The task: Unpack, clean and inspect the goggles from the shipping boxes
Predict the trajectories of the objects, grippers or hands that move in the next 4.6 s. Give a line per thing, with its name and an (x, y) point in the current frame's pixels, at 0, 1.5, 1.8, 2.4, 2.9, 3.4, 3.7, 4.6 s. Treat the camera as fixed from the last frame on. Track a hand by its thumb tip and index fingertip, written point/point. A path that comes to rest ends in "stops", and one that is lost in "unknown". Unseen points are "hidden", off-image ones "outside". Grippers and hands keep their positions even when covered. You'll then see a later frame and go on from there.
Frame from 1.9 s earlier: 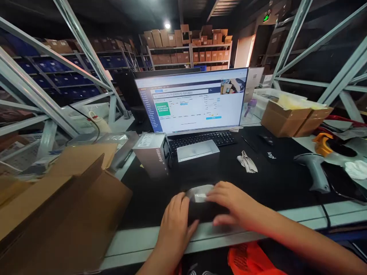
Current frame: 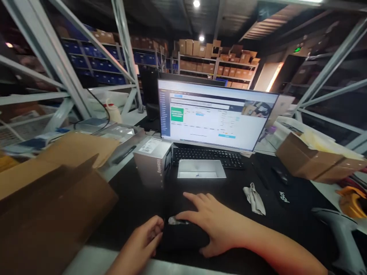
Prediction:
black drawstring pouch: (182, 235) (176, 243) (176, 247) (191, 237) (193, 231) (214, 213) (216, 215) (252, 172)
left hand: (165, 235)/(163, 234) (195, 210)/(185, 205) (180, 227)/(172, 212) (177, 252)/(182, 211) (184, 267)/(188, 197) (190, 236)/(200, 185) (198, 246)/(209, 190) (191, 183)/(194, 173)
right hand: (203, 260)/(175, 217) (178, 241)/(174, 220) (176, 221)/(173, 227) (222, 208)/(217, 215) (222, 187)/(220, 194) (229, 167)/(227, 174) (229, 170)/(228, 176) (272, 161)/(277, 142)

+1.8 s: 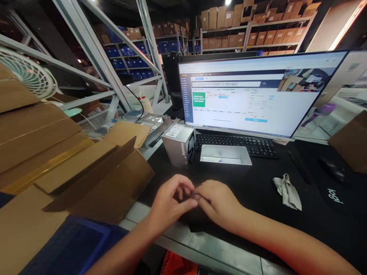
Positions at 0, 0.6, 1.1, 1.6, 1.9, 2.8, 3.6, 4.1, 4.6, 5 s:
black drawstring pouch: (198, 216) (212, 211) (213, 207) (234, 195) (237, 198) (286, 159) (237, 181) (233, 185) (229, 181) (229, 179)
white inner box tray: (225, 155) (225, 155) (225, 155) (225, 155) (225, 155) (224, 156) (235, 190) (233, 195) (232, 191) (228, 189)
left hand: (201, 201)/(194, 188) (199, 220)/(204, 189) (204, 232)/(209, 178) (210, 211)/(221, 168) (218, 220)/(230, 174) (212, 166)/(215, 157) (215, 199)/(210, 200) (223, 202)/(215, 178) (219, 190)/(208, 169) (218, 189)/(208, 168)
right hand: (197, 196)/(195, 200) (243, 193)/(238, 198) (243, 171)/(241, 178) (254, 152)/(251, 159) (254, 155)/(253, 162) (318, 146)/(332, 122) (253, 163)/(255, 155) (251, 182)/(255, 164) (254, 174)/(252, 162) (267, 178)/(260, 178)

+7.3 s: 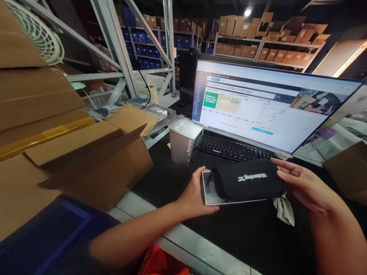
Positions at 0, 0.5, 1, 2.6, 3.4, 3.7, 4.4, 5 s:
black drawstring pouch: (249, 180) (236, 182) (230, 183) (265, 160) (280, 207) (269, 218) hidden hidden
white inner box tray: (235, 197) (232, 194) (230, 191) (262, 173) (279, 219) (266, 229) hidden hidden
box sleeve with goggles picture: (186, 141) (186, 141) (186, 141) hidden (211, 182) (224, 196) (225, 192) (225, 192)
left hand: (215, 208)/(204, 168) (215, 205)/(205, 182) (214, 199)/(204, 177) unknown
right hand: (275, 171)/(268, 161) (255, 173)/(257, 165) (253, 175)/(250, 165) (284, 187)/(286, 153) (297, 237)/(300, 196) (256, 232)/(277, 195) (317, 184)/(326, 181) (310, 184)/(313, 179)

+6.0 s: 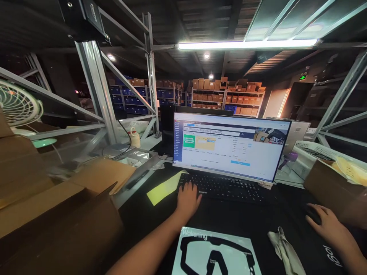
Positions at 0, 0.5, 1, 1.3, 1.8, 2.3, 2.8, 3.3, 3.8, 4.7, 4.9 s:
left hand: (199, 194)/(195, 185) (196, 190)/(193, 184) (194, 189)/(190, 183) (197, 191)/(193, 186) (199, 194)/(194, 185) (198, 192)/(195, 186) (198, 193)/(195, 186) (199, 194)/(195, 186) (198, 192)/(193, 184) (197, 190)/(189, 180) (198, 189)/(190, 181)

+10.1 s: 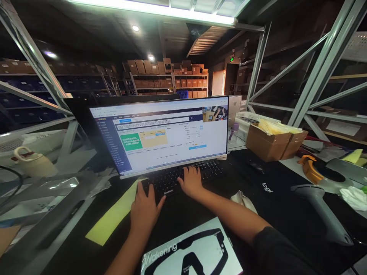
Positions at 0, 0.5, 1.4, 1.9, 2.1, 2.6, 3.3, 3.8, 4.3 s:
left hand: (162, 194)/(150, 185) (163, 195)/(152, 186) (147, 194)/(146, 191) (119, 216)/(115, 211) (128, 208)/(125, 203) (135, 199)/(136, 200) (138, 199)/(139, 199) stops

